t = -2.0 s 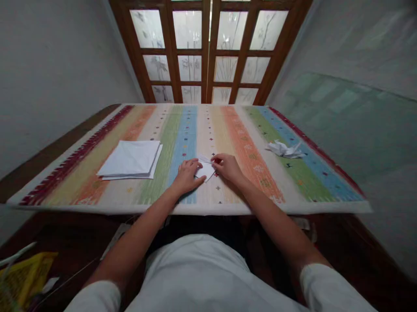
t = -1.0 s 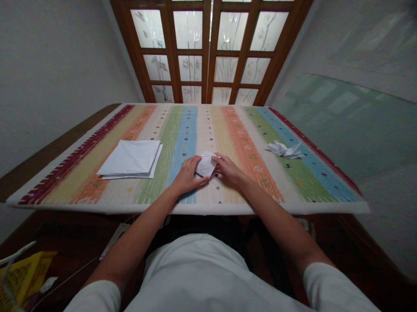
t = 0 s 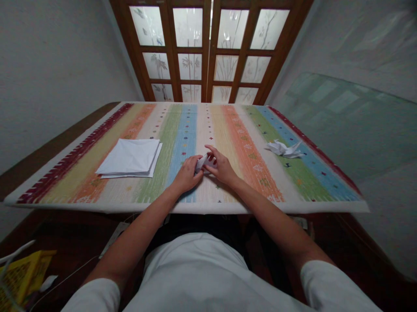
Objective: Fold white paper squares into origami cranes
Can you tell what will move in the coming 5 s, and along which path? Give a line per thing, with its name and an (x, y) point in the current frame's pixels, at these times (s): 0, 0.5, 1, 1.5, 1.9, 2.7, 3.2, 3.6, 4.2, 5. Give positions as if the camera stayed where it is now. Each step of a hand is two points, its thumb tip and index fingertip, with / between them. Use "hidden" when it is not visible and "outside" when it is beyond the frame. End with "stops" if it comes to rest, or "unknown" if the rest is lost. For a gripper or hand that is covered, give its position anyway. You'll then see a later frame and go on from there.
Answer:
white origami paper crane: (203, 163) (205, 166) (206, 171) (208, 175) (206, 175) (205, 177) (205, 173) (205, 174) (200, 165) (203, 163)
left hand: (201, 170)/(204, 158) (200, 167)/(203, 161) (198, 171)/(206, 160) (200, 177)/(205, 175) (197, 173)/(201, 166) (196, 177)/(203, 174) (198, 170)/(200, 166) (200, 170)/(201, 171) (198, 161)/(200, 159) (198, 163)/(203, 160)
right hand: (205, 166)/(203, 147) (206, 166)/(209, 162) (208, 163)/(204, 161) (209, 173)/(206, 168) (209, 173)/(205, 168) (209, 176)/(207, 175) (209, 170)/(209, 171) (207, 173)/(209, 167) (208, 168)/(203, 163) (211, 160)/(209, 165)

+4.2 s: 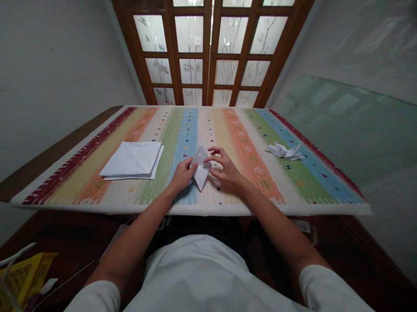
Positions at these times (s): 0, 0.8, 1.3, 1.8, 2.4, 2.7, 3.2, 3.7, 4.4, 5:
left hand: (199, 163)/(201, 161) (199, 165)/(204, 162) (198, 164)/(198, 158) (201, 179)/(206, 176) (198, 174)/(202, 174) (198, 173)/(201, 174) (197, 173)/(200, 171) (200, 173)/(205, 175) (203, 173)/(203, 175) (202, 169)/(204, 170)
right hand: (209, 170)/(204, 165) (211, 162)/(209, 167) (209, 162)/(209, 159) (212, 169)/(209, 169) (209, 171)/(207, 171) (209, 171)/(203, 170) (210, 171)/(204, 167) (208, 171)/(205, 173) (208, 170)/(205, 172) (208, 167)/(204, 169)

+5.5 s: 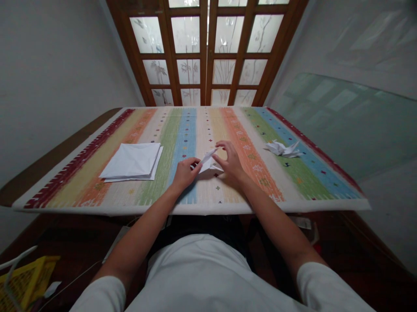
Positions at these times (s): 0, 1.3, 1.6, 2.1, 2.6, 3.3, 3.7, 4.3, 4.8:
white origami paper crane: (208, 163) (207, 164) (200, 158) (204, 160) (207, 169) (207, 169) (206, 159) (204, 156) (205, 155)
left hand: (201, 164)/(202, 166) (209, 175)/(208, 167) (201, 164)/(200, 159) (207, 170)/(205, 163) (208, 177)/(209, 172) (209, 178)/(211, 171) (204, 169)/(205, 161) (202, 165)/(202, 158) (203, 167)/(206, 158)
right hand: (213, 155)/(214, 150) (208, 163)/(212, 156) (211, 163)/(210, 149) (205, 167)/(208, 166) (208, 164)/(205, 156) (207, 176)/(204, 174) (205, 163)/(215, 148) (202, 163)/(208, 165) (203, 159)/(204, 165)

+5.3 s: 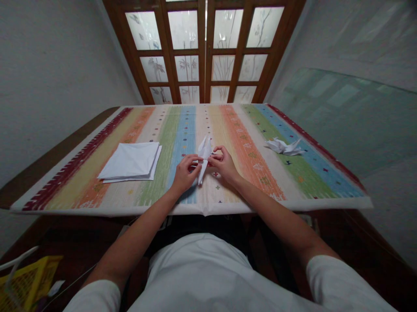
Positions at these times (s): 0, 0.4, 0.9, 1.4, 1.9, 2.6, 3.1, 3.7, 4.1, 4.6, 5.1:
white origami paper crane: (205, 157) (204, 164) (204, 162) (203, 163) (202, 162) (194, 159) (197, 155) stops
left hand: (201, 165)/(203, 161) (201, 166)/(201, 159) (201, 167)/(202, 161) (200, 164)/(198, 159) (200, 162)/(199, 162) (193, 157)/(192, 161) (199, 161)/(197, 162) (196, 161)/(195, 160) (196, 160)/(198, 159) (194, 157)/(196, 159) (194, 159)/(193, 157)
right hand: (206, 159)/(213, 153) (208, 161)/(204, 161) (207, 163)/(206, 163) (204, 164)/(208, 161) (197, 164)/(204, 162) (198, 169)/(193, 164) (197, 163)/(203, 153) (199, 163)/(200, 158) (200, 162)/(201, 157) (198, 160)/(200, 158) (200, 161)/(207, 153)

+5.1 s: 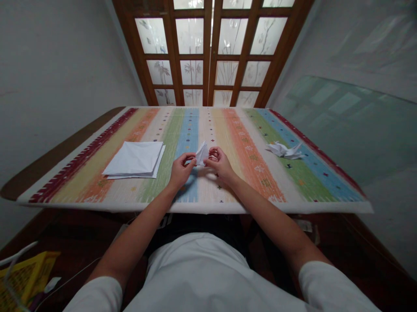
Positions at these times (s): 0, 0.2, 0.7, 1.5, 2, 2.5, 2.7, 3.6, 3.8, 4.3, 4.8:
left hand: (196, 159)/(195, 158) (195, 161)/(194, 156) (203, 164)/(204, 161) (202, 165)/(198, 156) (204, 167)/(198, 156) (205, 171)/(200, 160) (205, 171)/(201, 164) (206, 168)/(197, 162) (200, 161)/(197, 164) (192, 159)/(188, 161) (196, 162)/(193, 162)

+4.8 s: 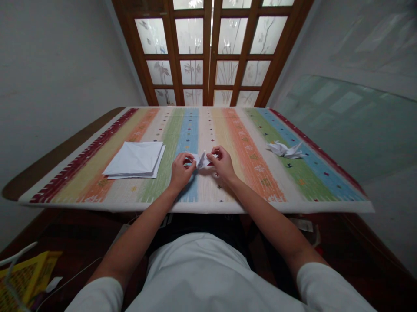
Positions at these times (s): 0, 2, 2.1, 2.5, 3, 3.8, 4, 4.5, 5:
white origami paper crane: (202, 161) hidden (282, 151) stops
white square paper sheet: (135, 159) (135, 159) (135, 159) (137, 158) (134, 155) (135, 154) (130, 145) (205, 171) (209, 170)
left hand: (196, 162)/(193, 162) (201, 179)/(203, 174) (187, 175)/(191, 168) (129, 173)/(133, 169) (133, 172)/(135, 170) (123, 162)/(125, 162) (121, 142)/(123, 144) (209, 194)/(214, 182) (191, 173)/(190, 175)

